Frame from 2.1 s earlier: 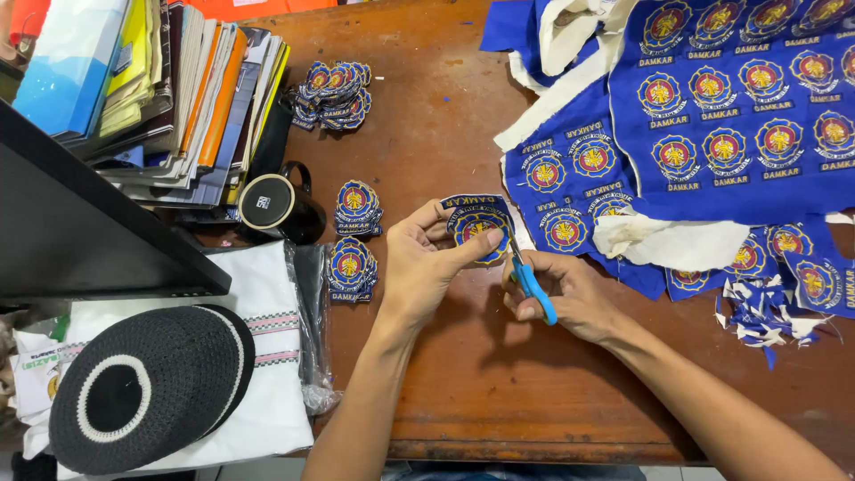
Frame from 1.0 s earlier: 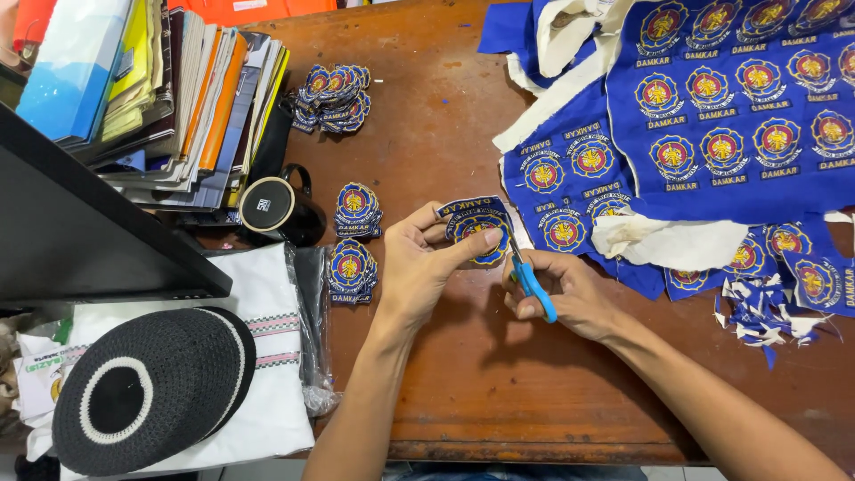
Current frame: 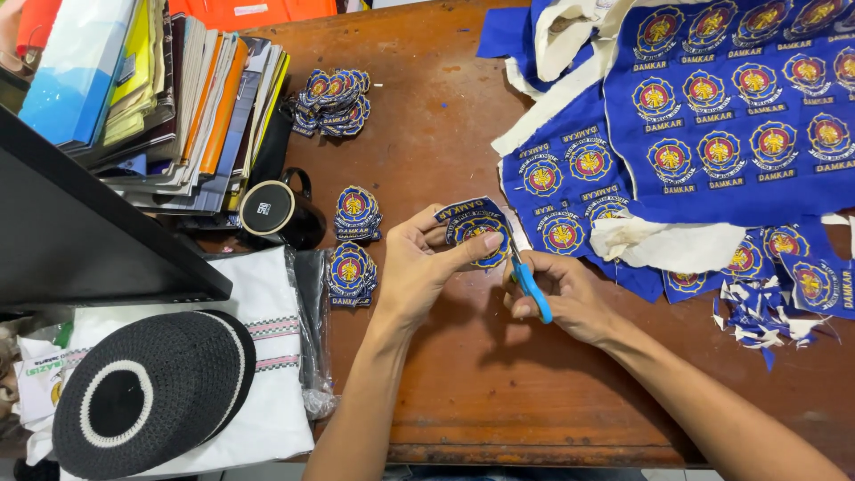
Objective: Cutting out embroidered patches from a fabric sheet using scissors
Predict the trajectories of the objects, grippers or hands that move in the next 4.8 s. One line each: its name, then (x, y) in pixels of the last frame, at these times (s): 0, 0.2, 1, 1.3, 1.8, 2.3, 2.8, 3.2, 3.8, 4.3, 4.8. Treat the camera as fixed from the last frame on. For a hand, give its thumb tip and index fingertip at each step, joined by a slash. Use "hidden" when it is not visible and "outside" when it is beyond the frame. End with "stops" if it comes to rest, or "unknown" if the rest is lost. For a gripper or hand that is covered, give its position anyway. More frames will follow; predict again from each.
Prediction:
blue embroidered DAMKAR patch: (476, 232) (475, 233) (477, 234) (476, 234) (474, 236) (469, 243) stops
left hand: (498, 236)/(479, 221) (498, 231)/(485, 222) (495, 231)/(483, 222) (495, 231)/(483, 221) (496, 237)/(484, 223) (489, 242)/(480, 230) (477, 251)/(472, 235) (480, 254)/(475, 238) (480, 258)/(475, 241) (482, 258)/(476, 242) (484, 252)/(476, 237)
right hand: (494, 309)/(512, 296) (493, 311)/(513, 298) (496, 311)/(514, 298) (493, 308)/(513, 296) (493, 314)/(513, 300) (499, 324)/(516, 306) (505, 333)/(519, 314) (506, 334)/(518, 314) (507, 338)/(523, 316) (505, 339)/(522, 317) (511, 332)/(514, 314)

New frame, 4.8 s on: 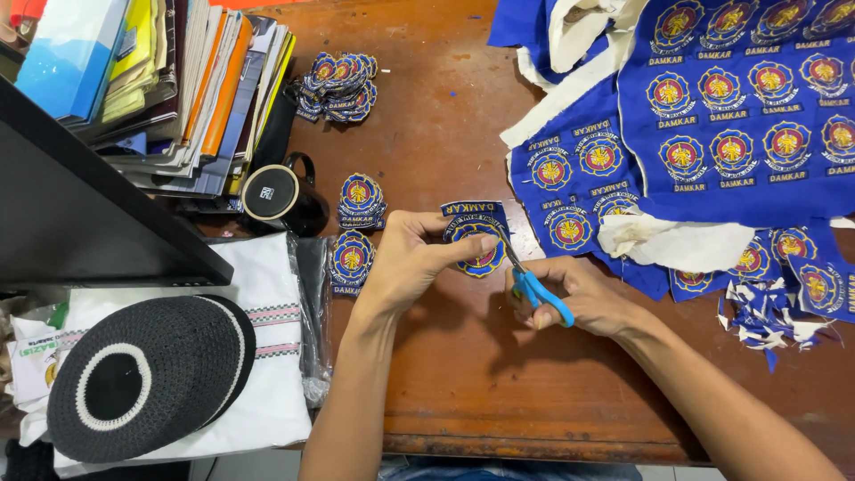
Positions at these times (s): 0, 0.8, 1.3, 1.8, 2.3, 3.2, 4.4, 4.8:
left hand: (494, 244)/(486, 229) (496, 251)/(490, 237) (498, 248)/(491, 233) (500, 245)/(493, 232) (506, 238)/(498, 234) (445, 196)/(479, 215) (503, 234)/(490, 228) (505, 227)/(494, 222)
right hand: (519, 326)/(521, 308) (525, 328)/(524, 309) (517, 323)/(522, 309) (530, 322)/(521, 308) (526, 309)/(522, 300) (529, 311)/(526, 303) (521, 313)/(515, 295) (525, 307)/(521, 300)

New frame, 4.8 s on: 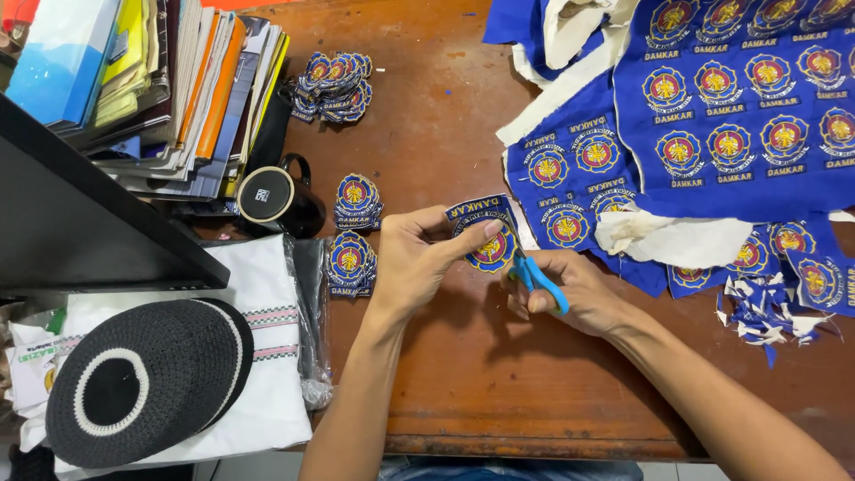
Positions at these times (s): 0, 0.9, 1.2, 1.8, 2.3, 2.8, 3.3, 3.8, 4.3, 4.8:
blue embroidered DAMKAR patch: (485, 234) (495, 229) (499, 228) (507, 228) (508, 229) (509, 228) (491, 233) (485, 234) (480, 236) (476, 235)
left hand: (499, 226)/(488, 221) (505, 220)/(496, 215) (505, 219)/(497, 215) (508, 221)/(498, 217) (509, 222)/(500, 219) (508, 222)/(501, 218) (506, 225)/(495, 209) (504, 222)/(492, 205) stops
right hand: (520, 306)/(517, 300) (525, 300)/(519, 296) (524, 297)/(519, 292) (516, 298)/(520, 284) (515, 297)/(519, 281) (507, 292)/(516, 281) (498, 300)/(519, 293) stops

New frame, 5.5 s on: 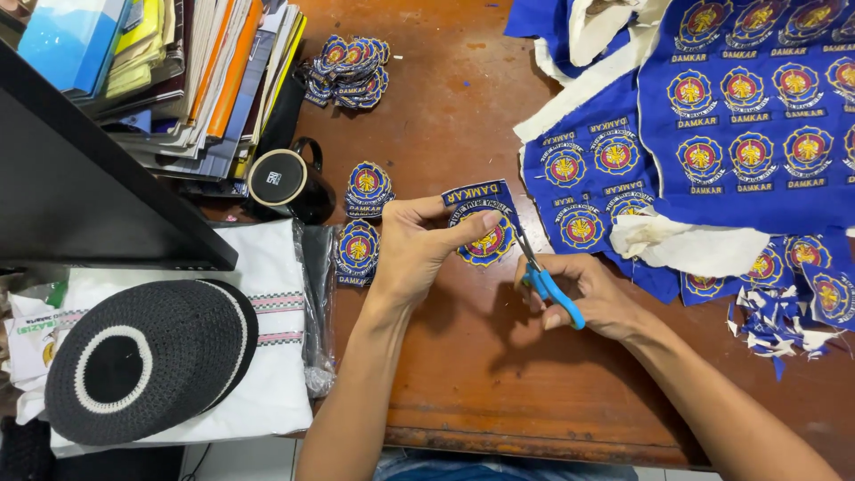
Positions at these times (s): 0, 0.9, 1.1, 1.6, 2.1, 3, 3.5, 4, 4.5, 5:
blue embroidered DAMKAR patch: (480, 222) (469, 212) (477, 219) (491, 235) (491, 238) (484, 237) (484, 236) (482, 228) (520, 239) (529, 249)
blue-handled scissors: (537, 274) (563, 255) (547, 260) (541, 271) (543, 275) (540, 274) (540, 274) (545, 272) (599, 224) (599, 236)
left hand: (505, 216)/(494, 200) (495, 205)/(490, 190) (491, 215)/(485, 202) (501, 234)/(488, 230) (496, 237)/(488, 233) (497, 239)/(492, 229) (493, 238)/(489, 228) (499, 229)/(492, 213) (538, 244)/(532, 232) (546, 246)/(540, 229)
right hand: (534, 326)/(531, 301) (556, 306)/(558, 287) (534, 308)/(542, 290) (530, 319)/(540, 304) (534, 323)/(545, 309) (530, 322)/(550, 307) (531, 321)/(553, 308) (547, 329)/(547, 307) (550, 247)/(565, 246) (552, 252)/(574, 248)

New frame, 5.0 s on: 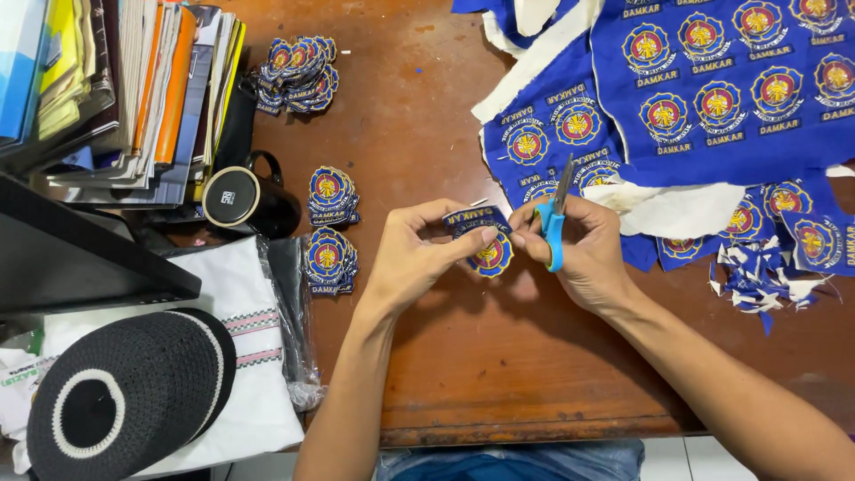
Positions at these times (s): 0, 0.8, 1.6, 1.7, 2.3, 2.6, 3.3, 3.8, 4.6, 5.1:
blue embroidered DAMKAR patch: (484, 240) (483, 241) (445, 219) (448, 220) (460, 230) (458, 235) (450, 241) (447, 242) (434, 229) (440, 228)
blue-handled scissors: (554, 218) (551, 219) (503, 257) (504, 256) (511, 255) (511, 257) (509, 258) (508, 256) (511, 250) (506, 263)
left hand: (497, 236)/(491, 219) (498, 228)/(495, 214) (456, 200)/(448, 184) (459, 199)/(449, 185) (472, 213)/(464, 202) (481, 225)/(471, 211) (474, 235)/(464, 220) (471, 234)/(465, 220) (452, 220)/(447, 195) (457, 225)/(445, 197)
right hand: (509, 240)/(531, 233) (505, 236)/(526, 233) (492, 304)/(507, 294) (492, 303)/(508, 292) (496, 297)/(505, 287) (496, 304)/(514, 289) (493, 305)/(511, 287) (489, 306)/(507, 290) (501, 305)/(512, 281) (494, 316)/(510, 292)

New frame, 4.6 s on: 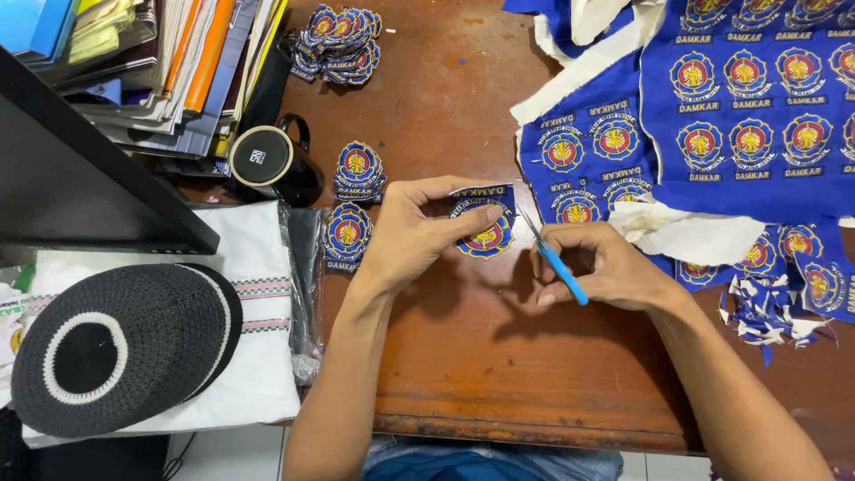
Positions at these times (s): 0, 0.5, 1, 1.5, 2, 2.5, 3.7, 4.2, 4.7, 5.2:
blue embroidered DAMKAR patch: (481, 220) (487, 220) (492, 228) (492, 227) (492, 226) (492, 214) (516, 216) (481, 200) stops
blue-handled scissors: (548, 253) (541, 264) (541, 264) (540, 263) (541, 261) (585, 224) (599, 222) (552, 244) (542, 254) (540, 255)
left hand: (502, 214)/(498, 188) (506, 219)/(495, 190) (512, 225)/(501, 198) (508, 222)/(500, 191) (513, 222)/(500, 190) (513, 203)/(499, 183) (535, 203)/(520, 185) (498, 190)/(482, 168) (499, 191)/(482, 167) (504, 194)/(489, 170)
right hand: (532, 305)/(544, 283) (524, 315)/(541, 294) (522, 312)/(538, 295) (526, 314)/(545, 300) (527, 309)/(550, 299) (555, 259)/(560, 251) (546, 242)/(570, 236) (526, 285)/(547, 279) (522, 301)/(554, 298) (523, 300)/(559, 296)

